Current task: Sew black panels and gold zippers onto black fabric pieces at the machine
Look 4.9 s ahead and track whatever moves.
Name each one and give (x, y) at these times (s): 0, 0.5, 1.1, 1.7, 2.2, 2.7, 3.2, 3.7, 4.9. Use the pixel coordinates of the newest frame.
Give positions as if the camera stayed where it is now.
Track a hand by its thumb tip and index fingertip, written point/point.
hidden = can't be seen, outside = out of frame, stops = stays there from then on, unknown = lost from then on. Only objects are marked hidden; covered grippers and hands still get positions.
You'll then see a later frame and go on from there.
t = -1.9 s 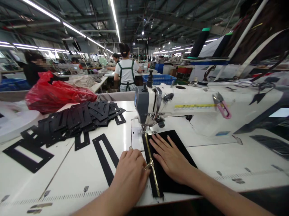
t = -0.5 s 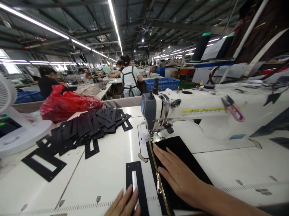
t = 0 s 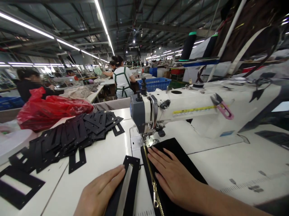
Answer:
black fabric piece with gold zipper: (169, 176) (174, 171) (173, 164) (174, 164) (175, 171) (171, 171) (172, 159) (172, 157) (171, 156)
black slotted rectangular panel: (126, 191) (152, 175) (148, 166) (148, 167) (153, 175) (152, 176) (153, 162) stops
left hand: (117, 186)/(127, 171) (142, 165)/(149, 160) (141, 168)/(148, 160) (141, 167)/(147, 159) (144, 163)/(148, 161) (145, 165)/(150, 158) (147, 152)/(152, 149) stops
right hand: (158, 174)/(146, 156) (159, 172)/(147, 152) (154, 168)/(147, 150) (155, 167)/(149, 149) (159, 171)/(146, 153) (159, 174)/(144, 157) (160, 159)/(147, 145) (162, 161)/(146, 146) (160, 159)/(148, 146)

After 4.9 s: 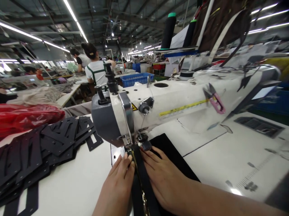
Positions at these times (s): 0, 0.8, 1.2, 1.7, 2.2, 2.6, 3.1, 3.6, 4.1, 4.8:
black fabric piece with gold zipper: (162, 172) (163, 174) (167, 181) (168, 175) (164, 160) (160, 154) (157, 148) (156, 152) (155, 152) (159, 153)
black slotted rectangular panel: (141, 183) (141, 185) (141, 186) (142, 184) (138, 170) (136, 161) (132, 154) (134, 164) (138, 164) (134, 163)
left hand: (128, 175)/(137, 164) (126, 168)/(135, 159) (129, 184)/(137, 172) (131, 183)/(138, 173) (132, 178)/(136, 167) (129, 165)/(135, 157) (127, 167)/(135, 161) (127, 172)/(135, 168) (133, 171)/(139, 166) (133, 188)/(141, 178)
right hand: (149, 178)/(132, 162) (152, 185)/(136, 171) outside unknown

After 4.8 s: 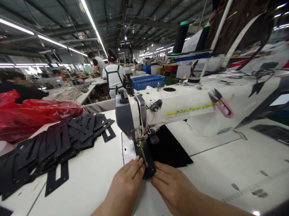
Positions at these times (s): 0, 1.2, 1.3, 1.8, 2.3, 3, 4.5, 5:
black fabric piece with gold zipper: (165, 148) (162, 136) (163, 136) (162, 135) (161, 135) (161, 135) (175, 157) (171, 163)
black slotted rectangular panel: (143, 153) (141, 144) (141, 144) (141, 144) (141, 144) (140, 145) (158, 134) (161, 144)
left hand: (141, 172)/(148, 166) (136, 155)/(141, 151) (136, 157)/(142, 152) (137, 152)/(141, 151) (136, 151)/(139, 153) (136, 151)/(138, 152) (138, 174)/(149, 175) (182, 178)/(189, 174)
right hand: (154, 180)/(143, 175) (148, 156)/(141, 153) (150, 157)/(142, 154) (150, 152)/(143, 152) stops

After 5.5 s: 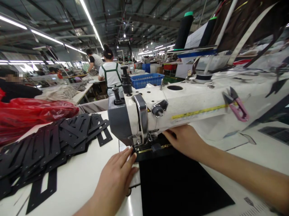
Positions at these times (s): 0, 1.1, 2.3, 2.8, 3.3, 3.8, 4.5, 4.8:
black fabric piece with gold zipper: (177, 177) (172, 176) (169, 169) (153, 176) (153, 183) (147, 190) (150, 200) (149, 198)
black slotted rectangular panel: (160, 148) (164, 143) (162, 141) (158, 168) (156, 175) (148, 192) (152, 203) (149, 197)
left hand: (136, 166)/(140, 159) (139, 158)/(139, 158) (135, 154)/(136, 156) (131, 155)/(135, 156) (134, 155)/(137, 155) (131, 158)/(136, 157) (136, 164)/(138, 157) (134, 164)/(137, 157)
right hand: (160, 136)/(159, 134) (147, 155)/(143, 158) (145, 152)/(143, 153) (147, 168)/(145, 157) (145, 173)/(145, 157) (144, 173)/(141, 156) stops

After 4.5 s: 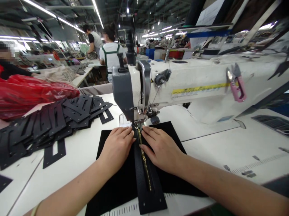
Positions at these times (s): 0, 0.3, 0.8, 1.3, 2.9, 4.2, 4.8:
black fabric piece with gold zipper: (144, 163) (144, 162) (141, 164) (164, 148) (163, 154) stops
black slotted rectangular panel: (146, 165) (144, 161) (140, 158) (159, 129) (140, 157) stops
left hand: (134, 138)/(137, 133) (132, 137)/(136, 132) (124, 139)/(130, 131) (146, 149)/(154, 143) (136, 142)/(142, 139) (133, 149)/(138, 145) (132, 146)/(135, 132)
right hand: (142, 145)/(141, 132) (143, 144)/(139, 133) (158, 176)/(142, 165) (164, 135)/(160, 131) (161, 119)/(156, 118) (161, 116)/(159, 122) (147, 136)/(141, 130)

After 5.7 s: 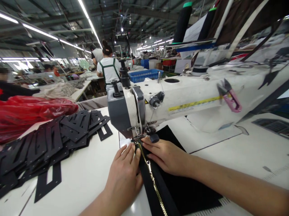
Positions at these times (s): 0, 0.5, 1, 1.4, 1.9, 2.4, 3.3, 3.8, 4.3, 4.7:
black fabric piece with gold zipper: (172, 172) (172, 168) (171, 169) (167, 171) (168, 170) (166, 169) (167, 168) (166, 164) (162, 158) (160, 150)
black slotted rectangular panel: (153, 179) (155, 177) (151, 175) (147, 177) (149, 179) (148, 176) (148, 177) (147, 172) (144, 163) (142, 156)
left hand: (137, 168)/(142, 150) (140, 166)/(143, 151) (136, 165)/(142, 150) (134, 164)/(142, 154) (137, 161)/(144, 154) (138, 170)/(146, 165) (146, 190)/(148, 174) (144, 183)/(146, 170) (140, 167)/(144, 158) (138, 157)/(142, 151)
right hand: (150, 155)/(140, 146) (150, 155)/(140, 145) (149, 154)/(139, 146) (148, 155)/(140, 147) (148, 152)/(138, 146) (152, 166)/(153, 169) (159, 204)/(148, 189) (153, 178)/(144, 158) (149, 161)/(141, 147) (145, 153)/(136, 144)

